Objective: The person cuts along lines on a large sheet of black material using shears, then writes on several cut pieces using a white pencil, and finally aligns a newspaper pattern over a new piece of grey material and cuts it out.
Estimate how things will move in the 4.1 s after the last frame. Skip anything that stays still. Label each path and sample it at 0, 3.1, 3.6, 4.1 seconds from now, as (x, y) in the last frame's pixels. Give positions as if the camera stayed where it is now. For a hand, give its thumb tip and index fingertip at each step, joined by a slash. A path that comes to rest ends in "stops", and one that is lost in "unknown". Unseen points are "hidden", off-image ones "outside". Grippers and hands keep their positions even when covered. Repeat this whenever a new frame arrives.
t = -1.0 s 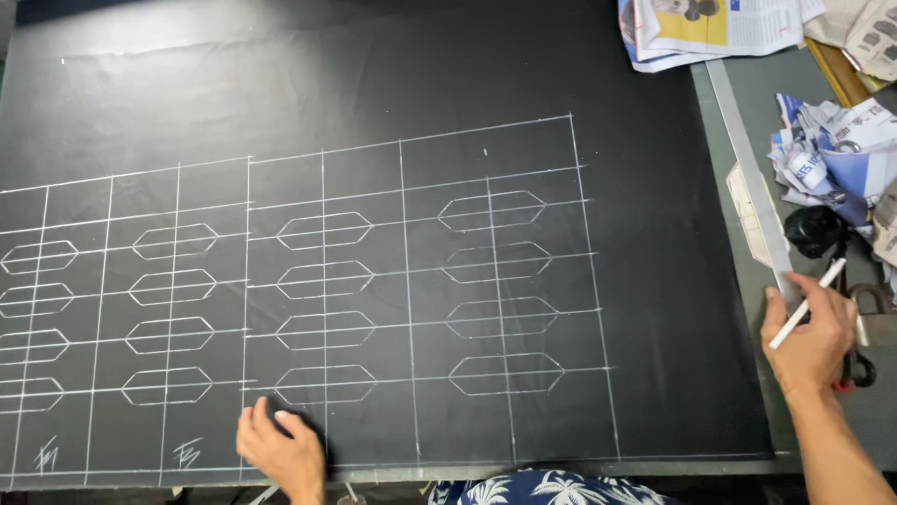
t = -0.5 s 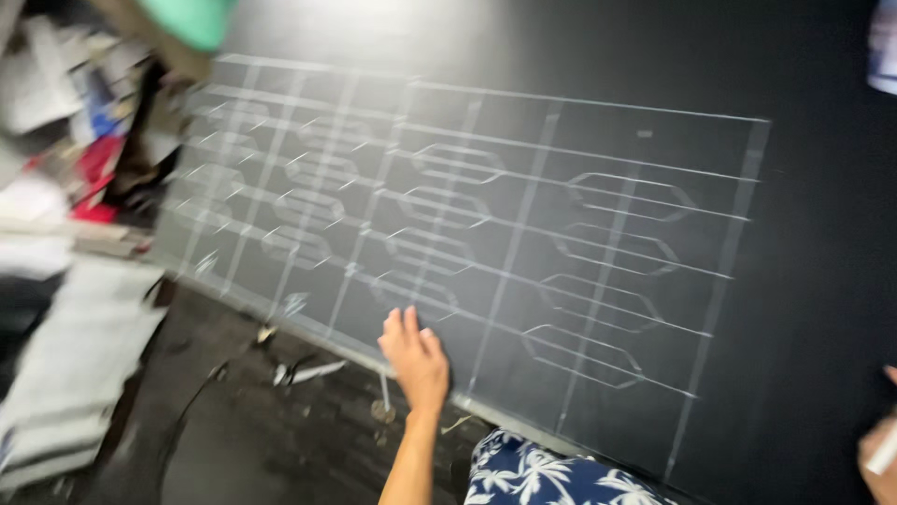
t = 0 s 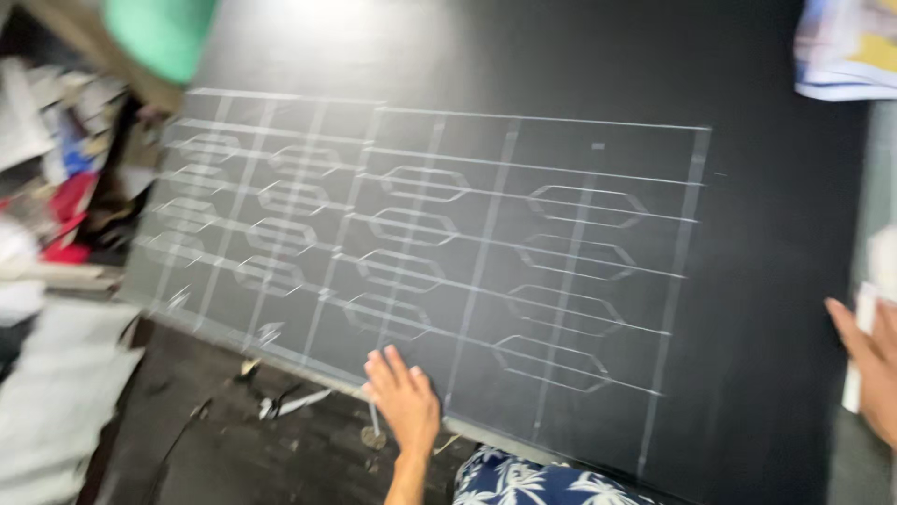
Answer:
left hand: (416, 370)/(388, 348) (562, 463)/(583, 407) (556, 475)/(584, 408) (561, 468)/(584, 407)

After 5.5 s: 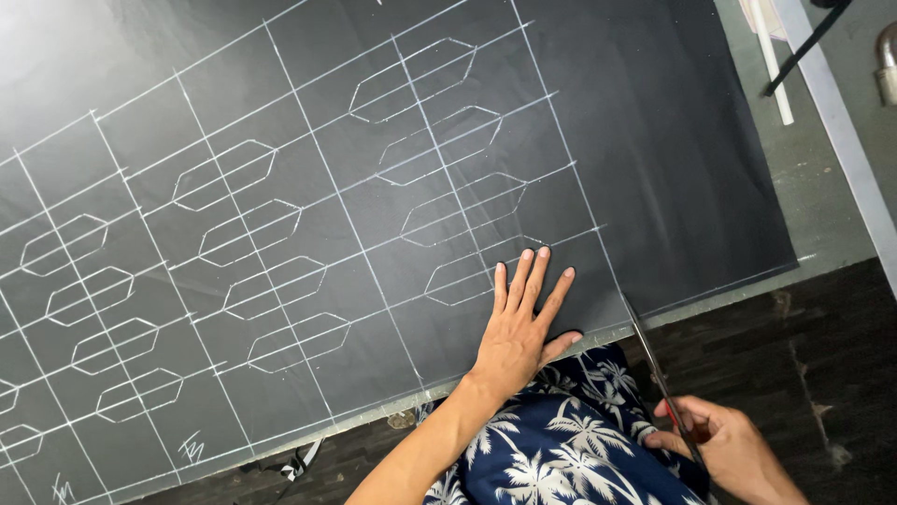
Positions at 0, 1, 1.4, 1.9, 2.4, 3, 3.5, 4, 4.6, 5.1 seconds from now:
shears with red and black handles: (660, 382) (636, 336) (629, 317) (619, 283) (609, 244) (593, 199) (577, 157) (551, 98) (530, 39) (516, 7)
left hand: (582, 336)/(572, 268) (584, 335)/(574, 264) (583, 335)/(578, 266) (585, 333)/(593, 275) (585, 336)/(594, 274) (583, 331)/(594, 270) (576, 317)/(591, 271) (563, 305)/(586, 272) stops
right hand: (649, 434)/(665, 422) (618, 389)/(633, 375) (611, 363)/(623, 352) (602, 332)/(616, 327) (592, 296)/(604, 290) (575, 250)/(589, 247) (558, 207)/(575, 209) (533, 149)/(554, 157) (508, 90)/(529, 94) (496, 59)/(515, 62)

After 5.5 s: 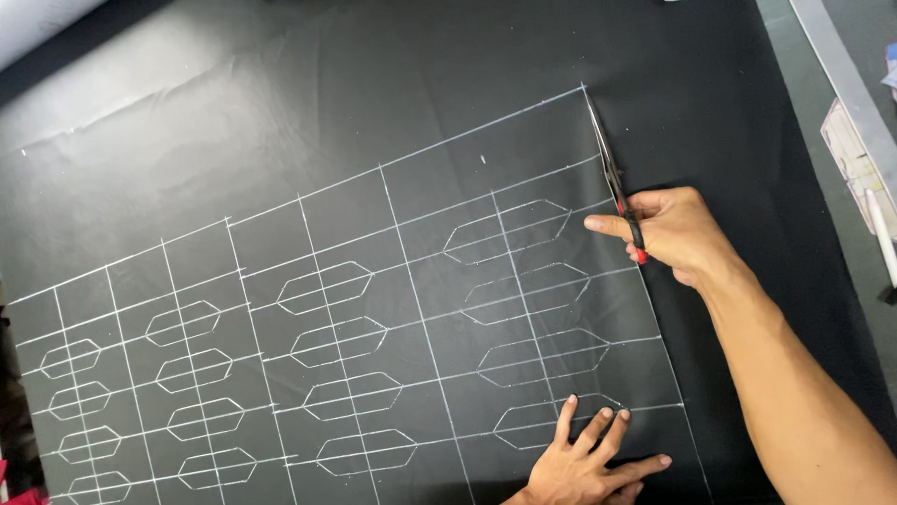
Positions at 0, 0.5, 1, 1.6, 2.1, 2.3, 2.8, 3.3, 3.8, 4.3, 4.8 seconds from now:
shears with red and black handles: (615, 184) (611, 177) (614, 176) (719, 357) (789, 447) (829, 498) outside outside outside outside outside
large black sheet with white pattern lines: (442, 274) (442, 274) (442, 274) (442, 274) (442, 274) (442, 274) (504, 293) (514, 296) stops
left hand: (643, 489)/(668, 463) (644, 485)/(667, 459) (620, 431)/(625, 412) (659, 430)/(656, 424) outside outside outside outside outside outside outside
right hand: (589, 224)/(611, 231) (589, 219)/(607, 221) (594, 215)/(608, 222) (742, 396)/(732, 393) unknown

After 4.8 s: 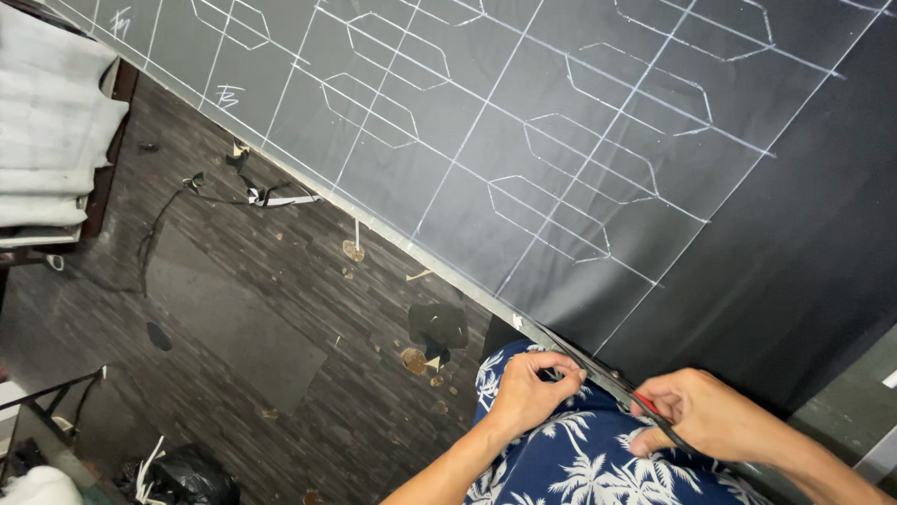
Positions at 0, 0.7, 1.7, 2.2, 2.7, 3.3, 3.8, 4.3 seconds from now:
shears with red and black handles: (614, 382) (576, 361) (527, 327) (509, 309) (483, 287) (444, 264) (418, 248) (403, 234)
large black sheet with white pattern lines: (568, 133) (553, 135) (538, 117) (534, 120) (533, 114) (527, 113) (517, 115) (530, 114)
left hand: (580, 377)/(579, 374) (579, 391)/(576, 383) (582, 405)/(580, 397) (583, 407)/(583, 401) (578, 411)/(585, 406) (585, 397)/(606, 392) (580, 389)/(594, 379) (586, 387)/(595, 379)
right hand: (626, 452)/(636, 429) (590, 424)/(599, 400) (537, 382)/(547, 365) (517, 362)/(530, 345) (484, 339)/(502, 324) (443, 312)/(467, 300) (417, 293)/(440, 282) (398, 278)/(421, 267)

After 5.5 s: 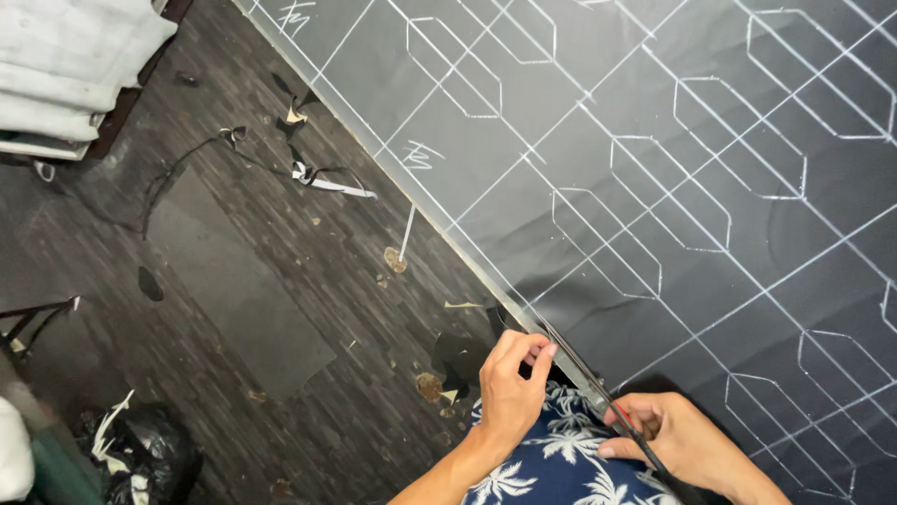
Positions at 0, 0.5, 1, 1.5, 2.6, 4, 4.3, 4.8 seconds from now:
shears with red and black handles: (598, 389) (585, 374) (563, 351) (534, 315) (480, 257) (431, 199) (437, 205) (430, 195)
large black sheet with white pattern lines: (659, 182) (645, 173) (640, 165) (634, 151) (584, 136) (540, 83) (503, 59) (466, 41)
left hand: (555, 348)/(544, 338) (552, 355)/(547, 347) (549, 359)/(546, 349) (546, 367)/(546, 348) (544, 365)/(543, 354) (519, 353)/(529, 354) (421, 244)/(425, 238) (385, 162)/(390, 169)
right hand: (599, 449)/(614, 430) (582, 434)/(598, 423) (558, 407)/(578, 395) (531, 372)/(540, 358) (479, 307)/(494, 299) (417, 240)/(442, 241) (425, 244)/(448, 242) (415, 236)/(444, 228)

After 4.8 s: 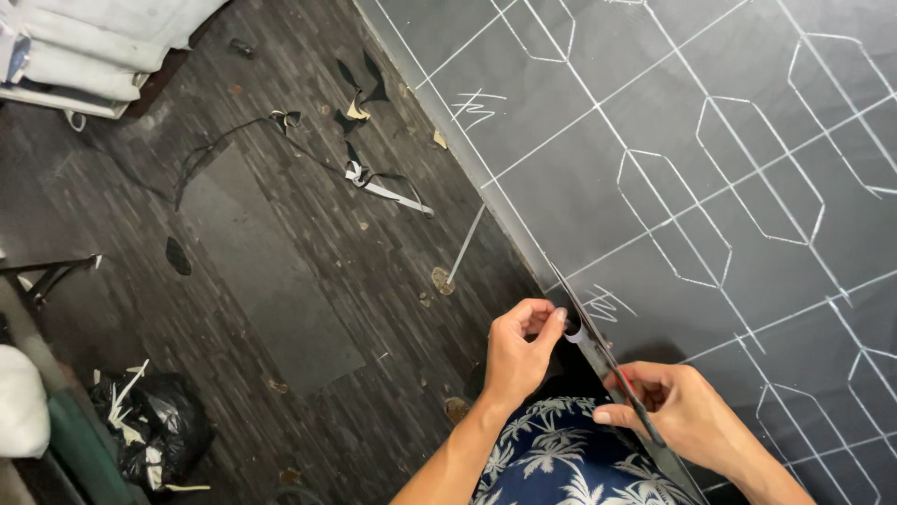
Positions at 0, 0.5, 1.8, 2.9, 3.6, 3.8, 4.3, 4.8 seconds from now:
shears with red and black handles: (605, 352) (583, 320) (527, 234) (478, 159) (449, 113) (437, 95) (425, 72) (413, 53)
large black sheet with white pattern lines: (708, 203) (694, 197) (673, 125) (645, 79) (633, 68) (635, 62) (626, 64) (632, 70)
left hand: (564, 312)/(562, 313) (562, 313)/(560, 314) (557, 314)/(558, 301) (552, 315)/(545, 315) (554, 320)/(546, 325) (555, 323)/(548, 326) (552, 318)/(547, 322) (544, 319)/(554, 323)
right hand: (595, 414)/(615, 393) (571, 380)/(591, 367) (512, 286)/(534, 283) (464, 208)/(485, 208) (435, 160)/(457, 165) (426, 142)/(449, 147) (411, 116)/(435, 124) (397, 97)/(423, 105)

